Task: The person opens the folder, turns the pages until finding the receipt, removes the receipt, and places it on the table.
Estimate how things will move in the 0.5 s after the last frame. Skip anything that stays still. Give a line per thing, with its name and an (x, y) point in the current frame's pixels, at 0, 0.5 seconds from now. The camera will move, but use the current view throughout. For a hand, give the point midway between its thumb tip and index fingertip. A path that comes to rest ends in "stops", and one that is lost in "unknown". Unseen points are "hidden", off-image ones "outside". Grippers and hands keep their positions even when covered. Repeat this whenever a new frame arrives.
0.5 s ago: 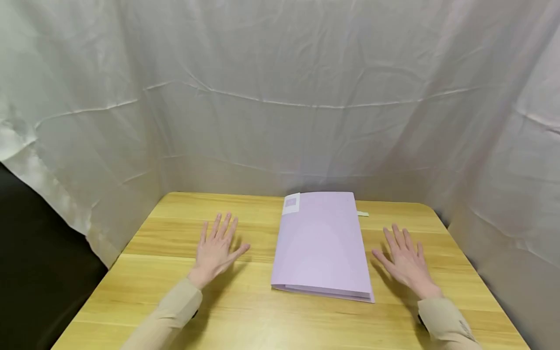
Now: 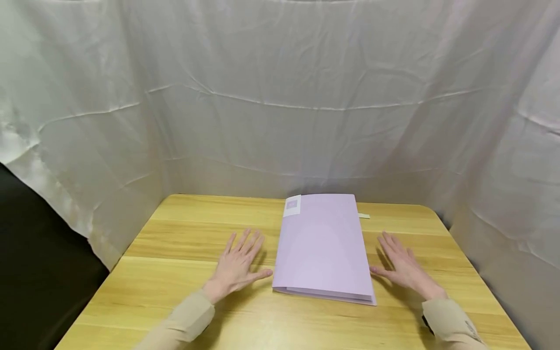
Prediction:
left hand: (268, 254) (282, 273)
right hand: (376, 252) (371, 270)

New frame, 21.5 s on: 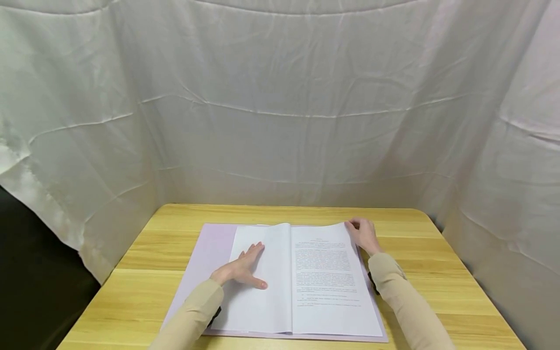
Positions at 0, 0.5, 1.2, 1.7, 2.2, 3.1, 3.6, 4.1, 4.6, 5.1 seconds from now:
white printed page: (329, 278) (329, 276) (329, 274) (327, 271) (323, 270) (304, 267) (294, 266) (283, 265) (276, 266) (268, 269)
left hand: (266, 264) (266, 261) (267, 259) (268, 257) (275, 253) (288, 244) (284, 237) (273, 236) (264, 238) (254, 246)
right hand: (347, 223) (342, 224) (346, 226) (349, 223) (342, 226) (323, 228) unknown

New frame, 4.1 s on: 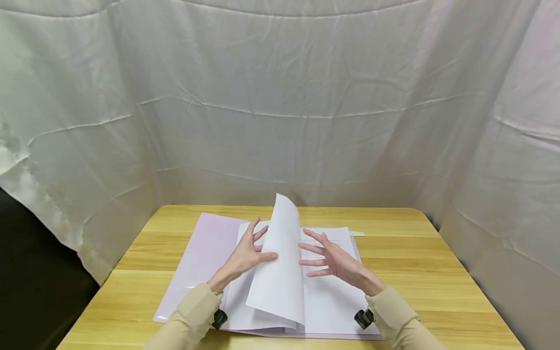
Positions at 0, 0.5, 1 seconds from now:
white printed page: (281, 264) (274, 265) (266, 269)
left hand: (271, 236) (262, 238) (252, 246)
right hand: (313, 233) (320, 234) (326, 238)

